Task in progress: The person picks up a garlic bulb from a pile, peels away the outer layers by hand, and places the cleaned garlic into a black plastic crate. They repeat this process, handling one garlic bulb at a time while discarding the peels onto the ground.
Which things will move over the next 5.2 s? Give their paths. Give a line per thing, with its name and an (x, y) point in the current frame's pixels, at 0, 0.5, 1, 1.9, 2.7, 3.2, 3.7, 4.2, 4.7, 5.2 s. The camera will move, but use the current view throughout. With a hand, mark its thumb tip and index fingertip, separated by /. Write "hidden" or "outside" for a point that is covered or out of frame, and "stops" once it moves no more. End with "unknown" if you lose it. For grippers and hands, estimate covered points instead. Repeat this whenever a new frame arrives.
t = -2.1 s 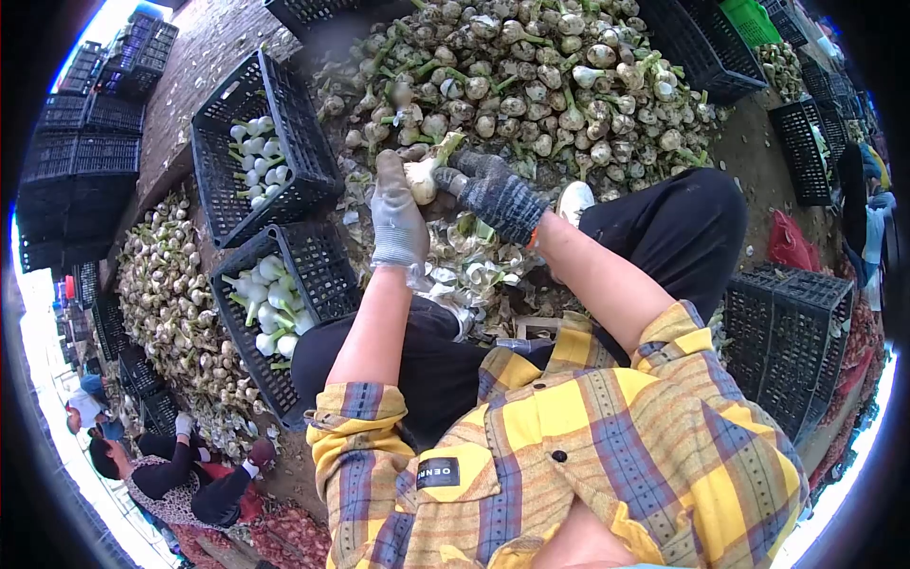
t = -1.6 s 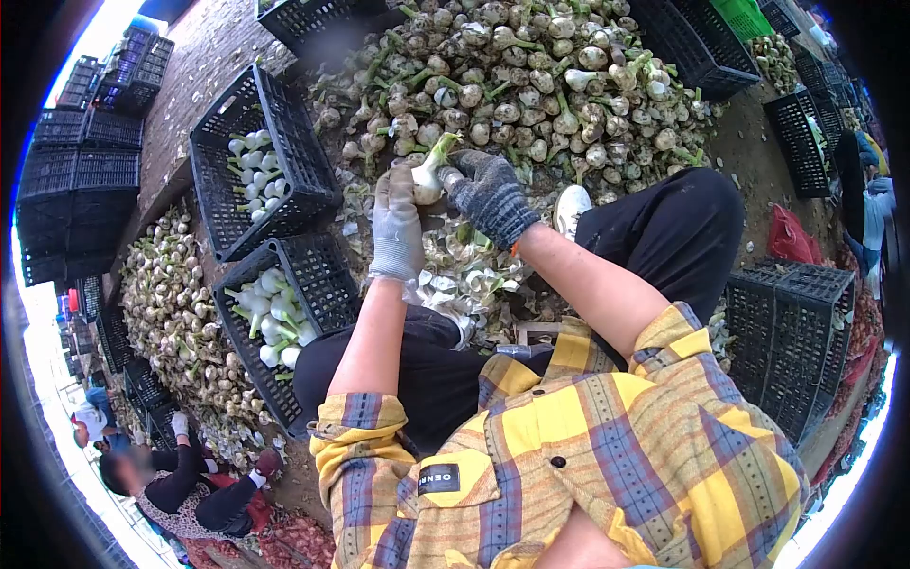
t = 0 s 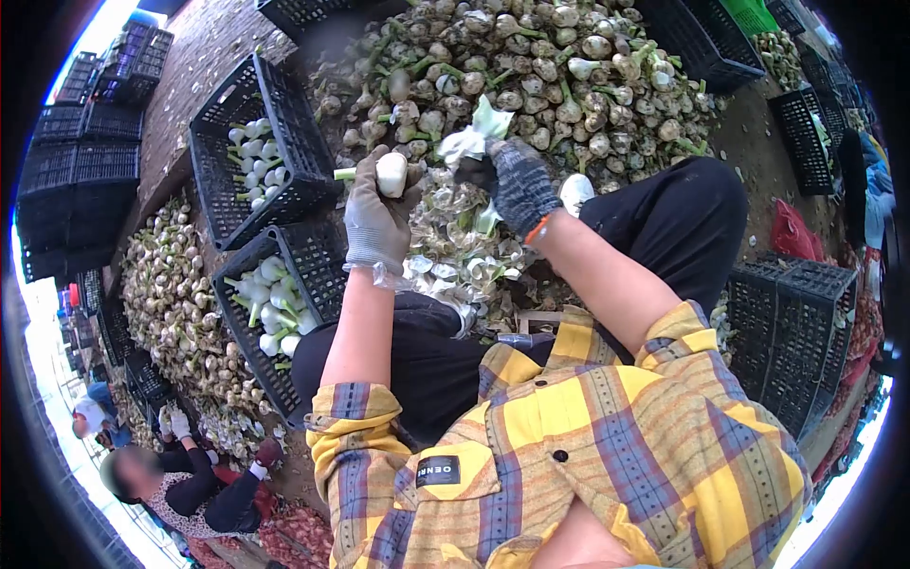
garlic bulb: (390, 174) (417, 189) (429, 186) (420, 193) (390, 186) (394, 187) (323, 230) (238, 170) hidden hidden
left hand: (367, 155)/(388, 151) (383, 157)/(421, 156) (421, 164)/(423, 157) (390, 157)/(416, 151) (354, 163)/(378, 151) (366, 166)/(383, 157) (292, 218)/(312, 209) (267, 180)/(292, 164) (386, 148)/(410, 141) (407, 145)/(414, 144)
right hand: (478, 153)/(473, 151) (422, 178)/(429, 197) (447, 182)/(444, 181) (441, 183)/(436, 185) (434, 200)/(433, 156) (425, 229)/(421, 210) (465, 252)/(471, 244) (496, 199)/(507, 193) (525, 126)/(532, 114) (486, 104)/(482, 108)

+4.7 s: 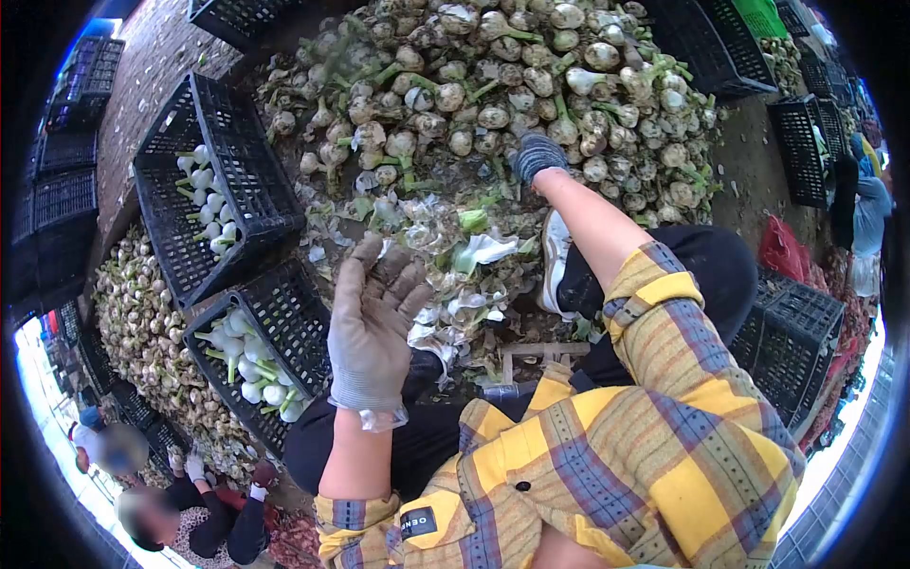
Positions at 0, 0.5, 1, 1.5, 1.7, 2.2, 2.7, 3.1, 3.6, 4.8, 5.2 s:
garlic bulb: hidden (443, 197) (349, 290) (395, 303) (398, 293) (399, 289) (405, 287) (399, 274) (409, 276) (363, 294) (409, 320)
left hand: (345, 265)/(376, 244) (373, 255)/(382, 236) (311, 279)/(325, 254) (357, 300)/(375, 267) (368, 294)/(375, 264) (353, 284)/(371, 254) (402, 288)/(390, 261) (389, 281)/(389, 250) (403, 281)/(406, 257) (324, 272)/(359, 262) (365, 302)/(402, 265)
right hand: (512, 155)/(521, 136) (472, 165)/(466, 162) (466, 293)/(462, 270) (395, 294)/(401, 285) (403, 284)/(410, 279) (414, 289)/(417, 279) (432, 281)/(432, 271) (431, 270)/(428, 262) (445, 265)/(445, 252) (489, 263)/(476, 244) (426, 306)/(424, 302)

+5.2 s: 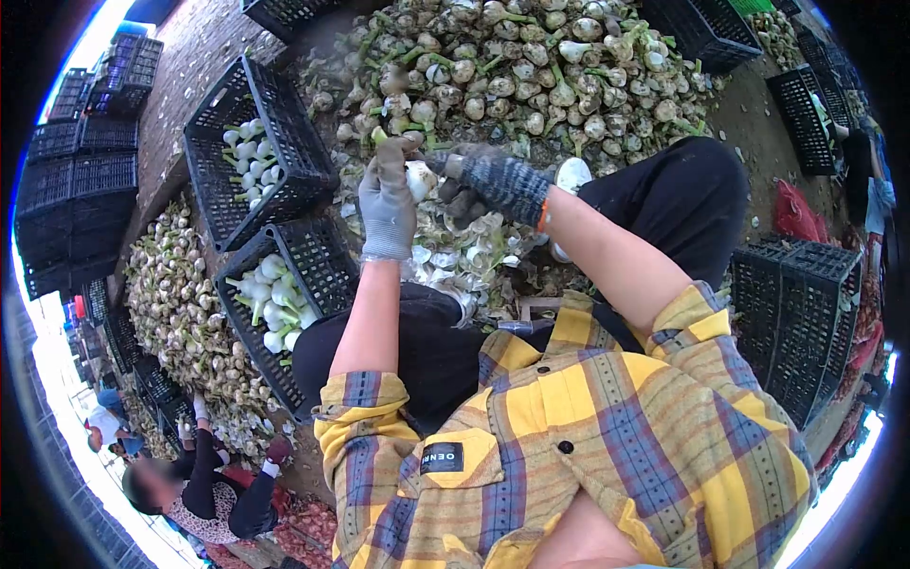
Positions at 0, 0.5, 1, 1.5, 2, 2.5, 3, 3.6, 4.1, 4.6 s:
garlic bulb: (418, 179) (423, 180) (421, 178) (416, 168) (415, 170) (401, 178) (389, 186) (229, 162) hidden hidden
left hand: (383, 144)/(415, 142) (391, 143)/(422, 144) (388, 146)/(416, 146) (391, 141)/(408, 141) (389, 142)/(403, 139) (363, 149)/(395, 138) (359, 159)/(386, 149) (221, 188)/(244, 156) (345, 132)/(375, 120) (378, 126)/(406, 116)
right hand: (431, 159)/(432, 176) (443, 175)/(433, 181) (444, 173)/(446, 174) (465, 147)/(460, 141) (438, 160)/(436, 153) (453, 161)/(451, 161) (434, 192)/(440, 184) (471, 209)/(478, 200) (587, 44)/(622, 41) (626, 30)/(645, 41)

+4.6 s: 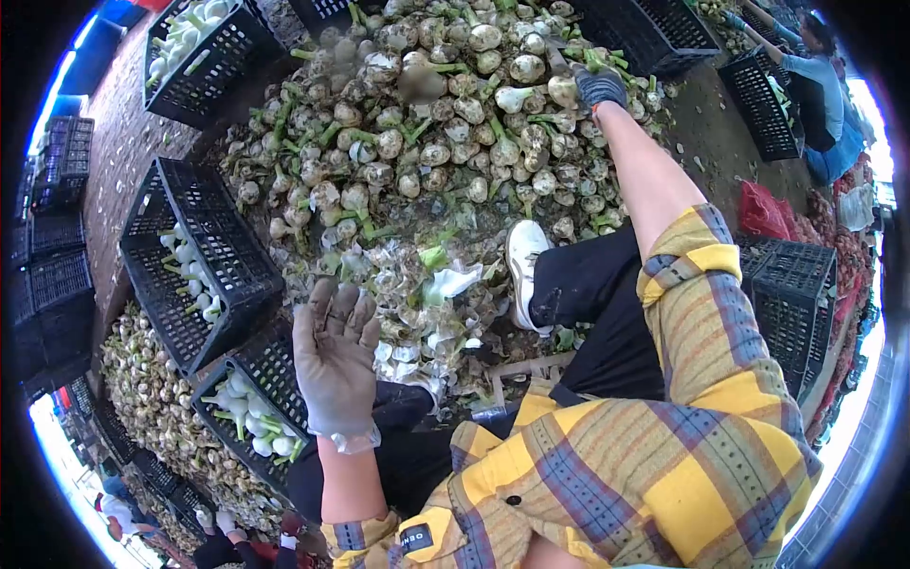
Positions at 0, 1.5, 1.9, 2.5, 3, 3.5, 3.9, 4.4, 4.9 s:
large garlic bulb with green stalk: hidden (359, 343) (354, 334) (371, 340) (377, 332) (365, 354) (319, 355) (367, 376) (374, 367)
left hand: (301, 313)/(328, 288) (315, 353)/(316, 320) (320, 361)/(340, 316) (330, 338)/(368, 318) (353, 347)/(369, 319) (341, 340)/(359, 316) (276, 348)/(304, 329) (332, 367)/(348, 332) (342, 370)/(354, 335)
right hand: (574, 66)/(594, 72) (380, 339)/(376, 320) (389, 311)/(383, 300) (393, 313)/(387, 311) (404, 294)/(400, 293) (397, 334)/(386, 320) (429, 335)/(431, 304) (367, 371)/(377, 360) (397, 355)/(397, 338)

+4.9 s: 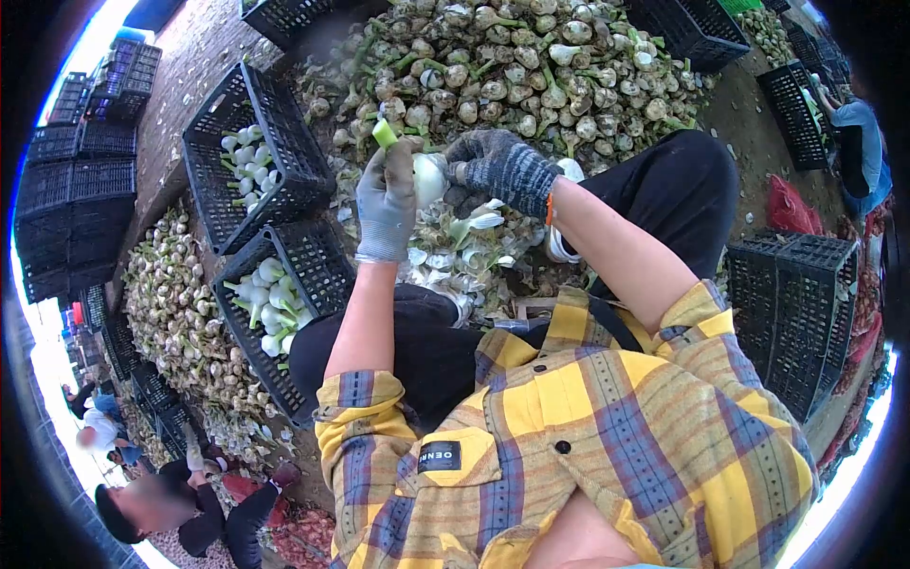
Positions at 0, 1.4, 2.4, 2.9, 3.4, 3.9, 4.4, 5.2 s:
large garlic bulb with green stalk: (425, 178) (415, 177) (411, 173) (416, 176) (418, 173) (416, 178) (406, 174) (393, 178)
left hand: (403, 148)/(415, 147) (378, 147)/(409, 151) (383, 140)/(401, 144) (385, 142)/(408, 146) (392, 142)/(403, 148) (391, 145)/(401, 143) (378, 143)/(389, 147) (371, 155)/(390, 148)
right hand: (448, 171)/(449, 168) (433, 174)/(442, 167) (448, 166)/(459, 155) (437, 170)/(434, 171) (465, 147)/(464, 140) (433, 163)/(430, 171) (445, 161)/(452, 160) (461, 146)/(457, 143)

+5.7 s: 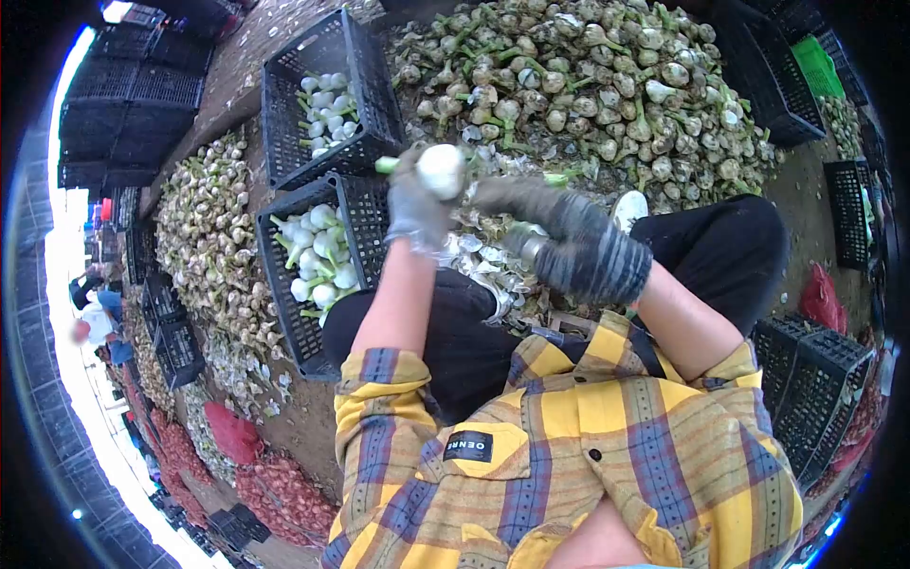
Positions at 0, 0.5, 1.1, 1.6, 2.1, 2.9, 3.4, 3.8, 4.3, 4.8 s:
large garlic bulb with green stalk: (439, 171) (302, 282) stops
garlic bulb: hidden hidden hidden hidden (643, 91) (537, 133) (538, 141) (549, 137) stops
left hand: (423, 152)/(434, 149) (524, 297)/(552, 248) (747, 303)/(774, 292) (740, 255)/(768, 244) (602, 123)/(585, 103) (520, 113)/(520, 112) (508, 114)/(541, 129) (531, 114)/(543, 124) (535, 124)/(550, 131) (546, 135)/(548, 129)
right hand: (510, 242)/(485, 205) (626, 174)/(614, 146) (709, 137)/(712, 130) (693, 125)/(695, 125) (650, 68)/(654, 87) (553, 128)/(543, 139) (556, 148)/(552, 142) (568, 142)/(564, 137) (568, 138)/(564, 136) (573, 136)/(566, 139)

